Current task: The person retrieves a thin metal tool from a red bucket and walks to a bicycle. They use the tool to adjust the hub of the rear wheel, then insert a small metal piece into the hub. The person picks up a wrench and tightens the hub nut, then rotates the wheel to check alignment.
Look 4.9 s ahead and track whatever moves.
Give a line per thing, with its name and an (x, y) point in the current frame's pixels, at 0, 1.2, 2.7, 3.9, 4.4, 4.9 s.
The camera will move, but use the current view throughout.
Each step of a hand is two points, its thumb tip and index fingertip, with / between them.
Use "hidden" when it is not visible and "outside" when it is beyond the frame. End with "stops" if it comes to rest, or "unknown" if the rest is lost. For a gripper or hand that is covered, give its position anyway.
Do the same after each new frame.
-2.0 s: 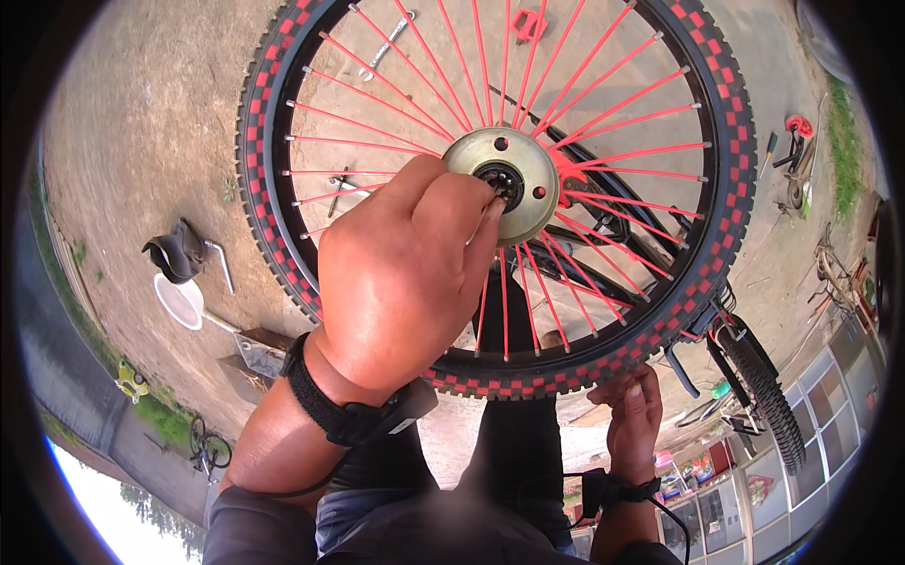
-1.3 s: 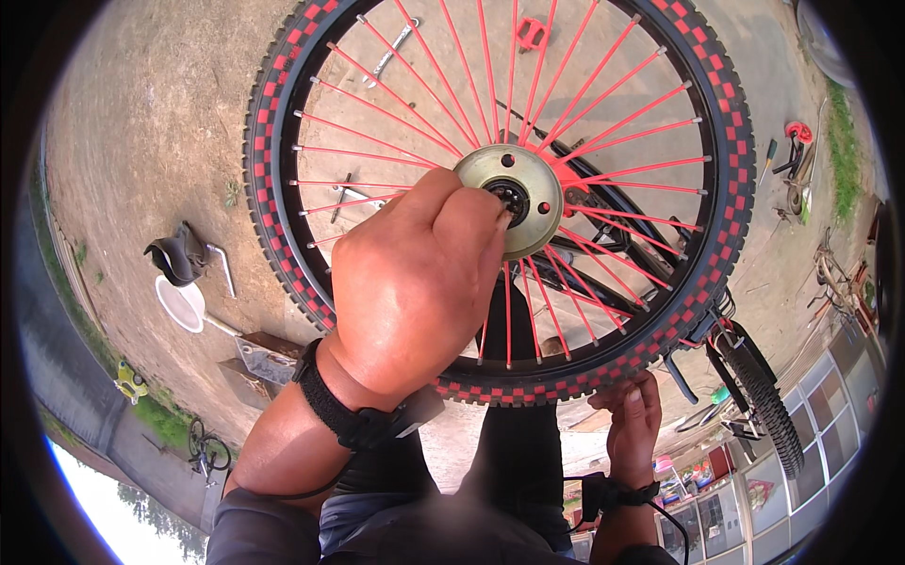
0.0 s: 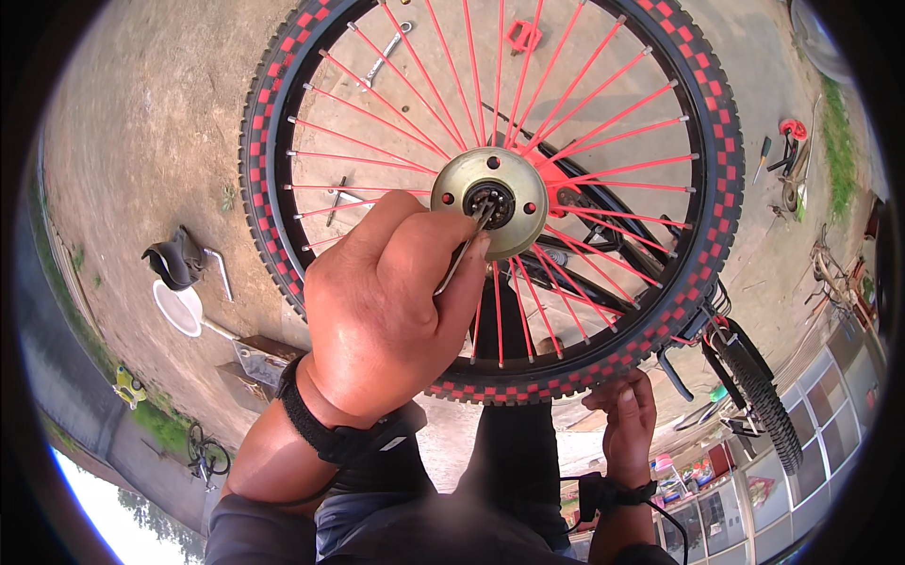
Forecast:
red-spoked bicycle wheel with checkered tire: (489, 202) (499, 195) (496, 178) (484, 188) (480, 192) (475, 190)
thin metal tweezers: (465, 247) (222, 244) (137, 254) (291, 5) hidden hidden
left hand: (469, 247)/(461, 232) (187, 268)/(197, 260) (120, 286)/(122, 281) (298, 19)/(311, 32) (304, 18)/(318, 39) outside/(306, 13)
right hand: (628, 388)/(616, 369) (616, 388)/(597, 374) (567, 461)/(557, 436) (633, 334)/(621, 319) (647, 331)/(628, 314) (670, 355)/(654, 324)

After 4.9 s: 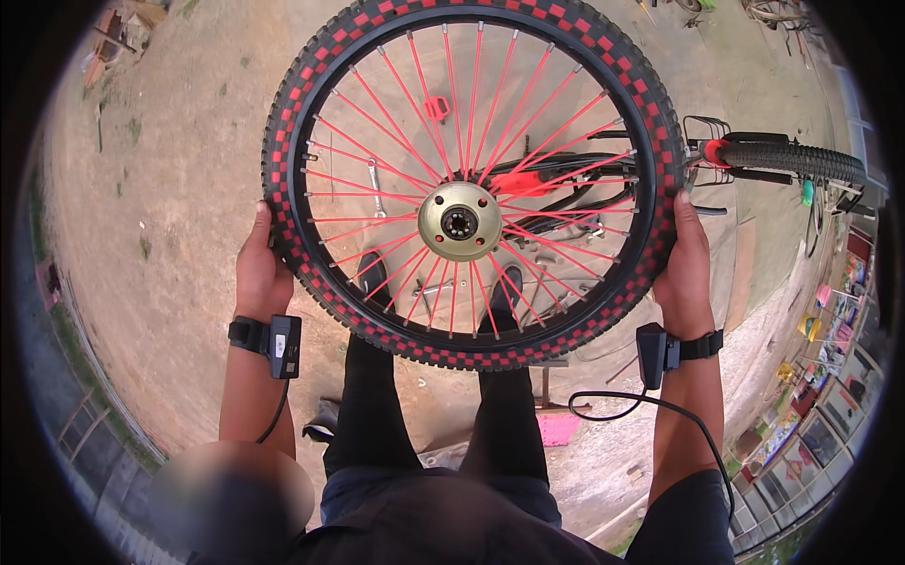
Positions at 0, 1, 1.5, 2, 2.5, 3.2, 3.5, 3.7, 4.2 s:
red-spoked bicycle wheel with checkered tire: (460, 218) (541, 157) (600, 214) (617, 299) (586, 304) (538, 272) stops
thin metal tweezers: hidden hidden hidden (210, 210) (325, 221) (368, 223) (371, 213) (373, 205) (374, 205)
left hand: (261, 208)/(287, 203) (201, 228)/(262, 184) (185, 262)/(219, 201) (222, 272)/(264, 185) (359, 277)/(354, 219) (391, 257)/(387, 226) (392, 246)/(388, 217) stops
right hand: (685, 195)/(656, 189) (845, 189)/(818, 144) (856, 293)/(852, 256) (807, 315)/(783, 286) (724, 336)/(730, 272) (653, 268)/(666, 245) (660, 267)/(674, 244) (663, 269)/(675, 246) (667, 274)/(675, 252)

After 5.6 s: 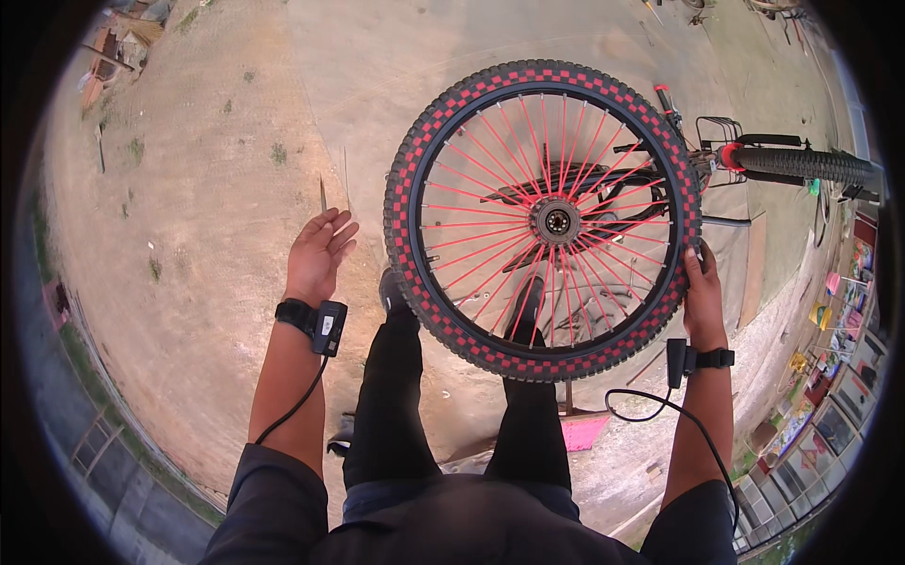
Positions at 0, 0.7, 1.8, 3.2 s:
thin metal tweezers: (324, 199) (273, 245) (300, 142) (304, 46)
left hand: (328, 224)/(336, 211) (263, 273)/(273, 255) (283, 144)/(288, 149) (288, 55)/(294, 57)
right hand: (688, 251)/(692, 242) (666, 334)/(657, 327) (353, 200)/(356, 204) (416, 137)/(421, 141)

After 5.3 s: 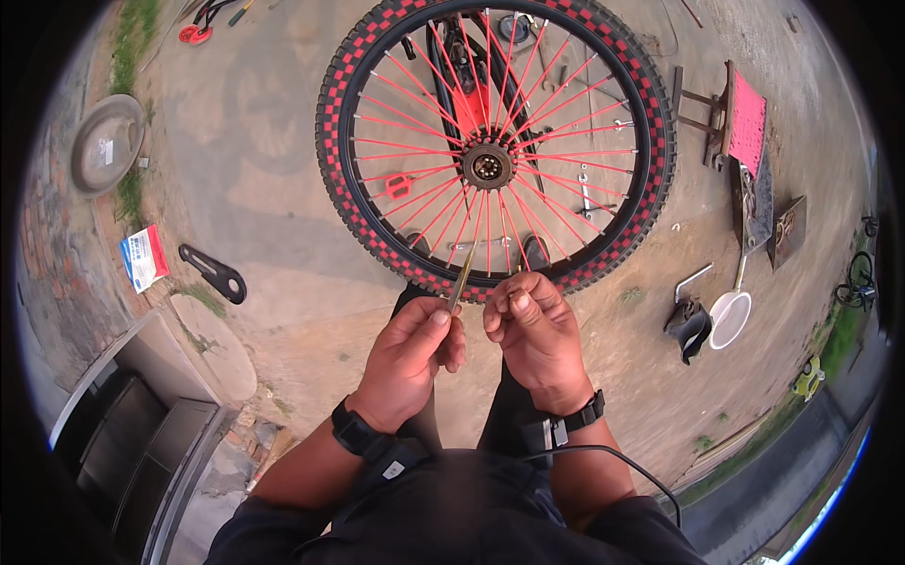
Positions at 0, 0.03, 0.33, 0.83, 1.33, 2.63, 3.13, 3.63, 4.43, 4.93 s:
thin metal tweezers: (461, 280) (462, 281) (488, 286) (518, 299) (541, 297) (557, 310) (545, 290) (545, 272) (555, 284) (558, 283)
small metal ball bearing: (512, 294) (512, 295) (538, 305) (576, 311) (601, 314) hidden (512, 280) (475, 231) (464, 172) (462, 167)
left hand: (438, 314)/(456, 312) (440, 313)/(458, 311) (467, 316)/(482, 315) (502, 331)/(510, 325) (524, 327)/(524, 322) (520, 315)/(526, 301) (505, 290)/(509, 277) (472, 240)/(467, 227) (463, 179)/(457, 171) (463, 171)/(449, 169)
right hand: (521, 295)/(514, 293) (522, 295)/(514, 294) (552, 305)/(539, 300) (591, 312)/(580, 309) (612, 314)/(600, 282) (541, 309)/(533, 292) (530, 287)/(523, 272) (535, 273)/(529, 257) (551, 285)/(545, 269) (552, 289)/(548, 269)

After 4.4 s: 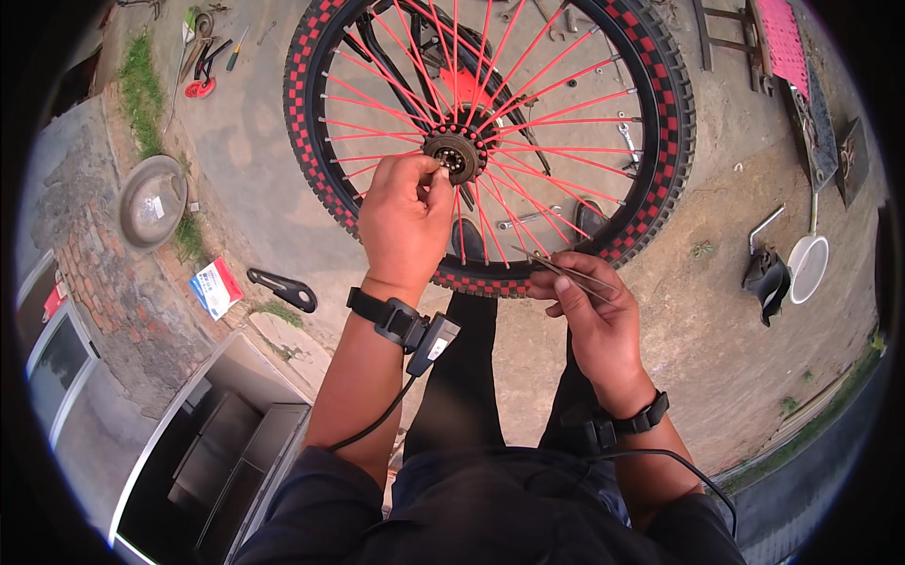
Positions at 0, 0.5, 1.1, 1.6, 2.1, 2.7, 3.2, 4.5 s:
left hand: (442, 174)/(433, 168) (442, 165)/(428, 166) (437, 160)/(417, 155) (436, 159)/(417, 154) (437, 160)/(417, 158) stops

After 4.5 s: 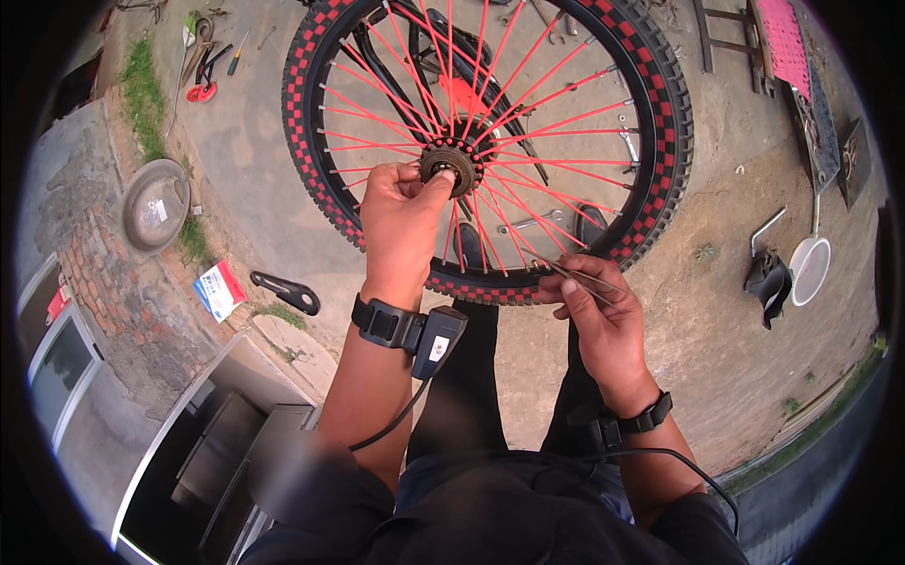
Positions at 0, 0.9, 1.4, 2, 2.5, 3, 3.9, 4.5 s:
thin metal tweezers: hidden (623, 303) (704, 341) (601, 417) (621, 421) (723, 359) (739, 329) (728, 337)
left hand: (443, 175)/(420, 172) (430, 283)/(415, 277) (589, 364)/(580, 348) (578, 439)/(583, 420) (614, 436)/(616, 423) (715, 387)/(715, 377) (735, 352)/(733, 349) (722, 362)/(721, 358)

